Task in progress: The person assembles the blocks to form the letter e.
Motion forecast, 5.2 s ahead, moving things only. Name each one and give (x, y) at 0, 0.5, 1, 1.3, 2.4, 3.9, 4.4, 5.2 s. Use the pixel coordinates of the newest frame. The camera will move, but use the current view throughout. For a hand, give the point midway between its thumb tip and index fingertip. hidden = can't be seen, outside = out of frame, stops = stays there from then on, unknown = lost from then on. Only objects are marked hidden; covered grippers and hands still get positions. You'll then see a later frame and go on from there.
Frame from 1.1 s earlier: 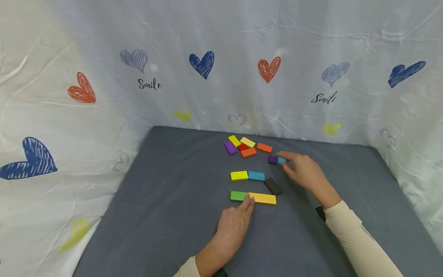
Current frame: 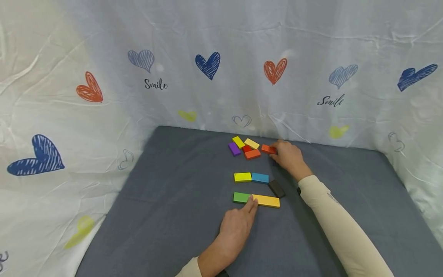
orange rectangular block: (269, 149) (270, 148) (266, 148) (252, 156) (225, 183) stops
right hand: (269, 152) (271, 150) (268, 149) (255, 157) (226, 181) (227, 180) (227, 180) (234, 176)

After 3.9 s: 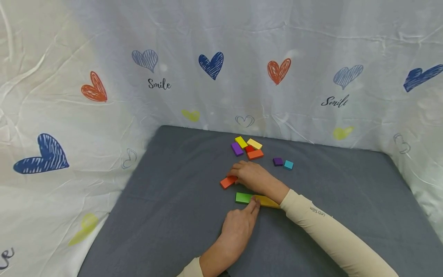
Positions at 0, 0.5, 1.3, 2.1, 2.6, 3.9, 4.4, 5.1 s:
purple rectangular block: (237, 148) (237, 148) (237, 148) (237, 148) (237, 148) (237, 148) (238, 147) (227, 149)
left hand: (254, 211) (253, 211) (253, 212) (252, 214) (252, 215) (237, 153) (239, 145) (228, 149)
right hand: (230, 181) (230, 181) (237, 176) (272, 186) (284, 205) (286, 211) stops

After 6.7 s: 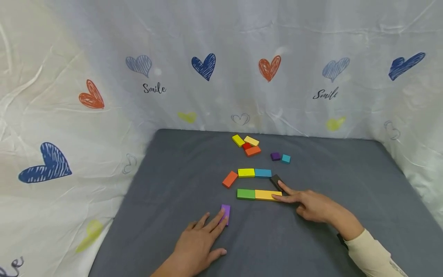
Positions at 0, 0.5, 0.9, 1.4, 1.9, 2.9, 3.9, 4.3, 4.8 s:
purple rectangular block: (225, 215) (226, 203) (225, 199) (226, 197) (226, 195) (226, 195) (229, 195) stops
left hand: (228, 236) (228, 223) (228, 218) (228, 215) (228, 214) (227, 214) (239, 180) (259, 153) (275, 151)

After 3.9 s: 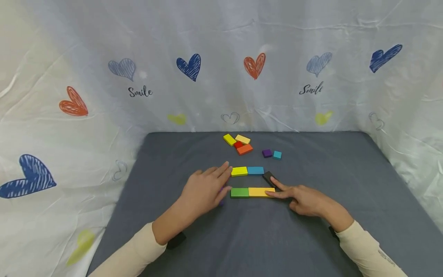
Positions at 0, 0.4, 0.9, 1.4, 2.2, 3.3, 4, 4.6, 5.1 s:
small dark purple square block: (267, 153) (267, 153) (267, 153) (270, 153) (260, 155) (227, 185) (227, 190) stops
left hand: (231, 179) (249, 151) (266, 148) (267, 156) (259, 157) (228, 187) (229, 192) stops

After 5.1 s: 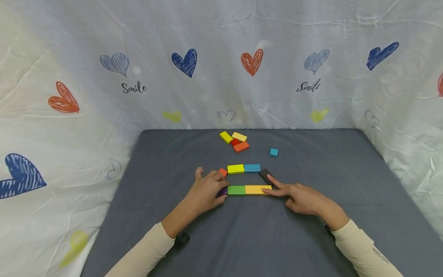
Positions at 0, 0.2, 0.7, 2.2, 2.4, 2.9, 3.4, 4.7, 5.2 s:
orange rectangular block: (243, 147) (243, 147) (243, 147) (243, 147) (243, 147) (246, 149) (243, 149) (215, 232) (215, 234)
left hand: (226, 190) (220, 189) (215, 196) (241, 143) (241, 145) (244, 149) (243, 149) (217, 231) (217, 248)

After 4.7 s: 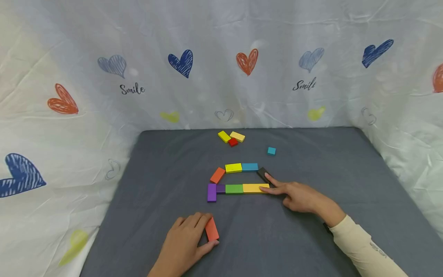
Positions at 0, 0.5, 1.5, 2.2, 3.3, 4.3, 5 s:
orange rectangular block: (212, 229) (212, 232) (215, 216) (215, 212) stops
left hand: (214, 229) (214, 245) (214, 233) (214, 229) (214, 229) (216, 229) (205, 183)

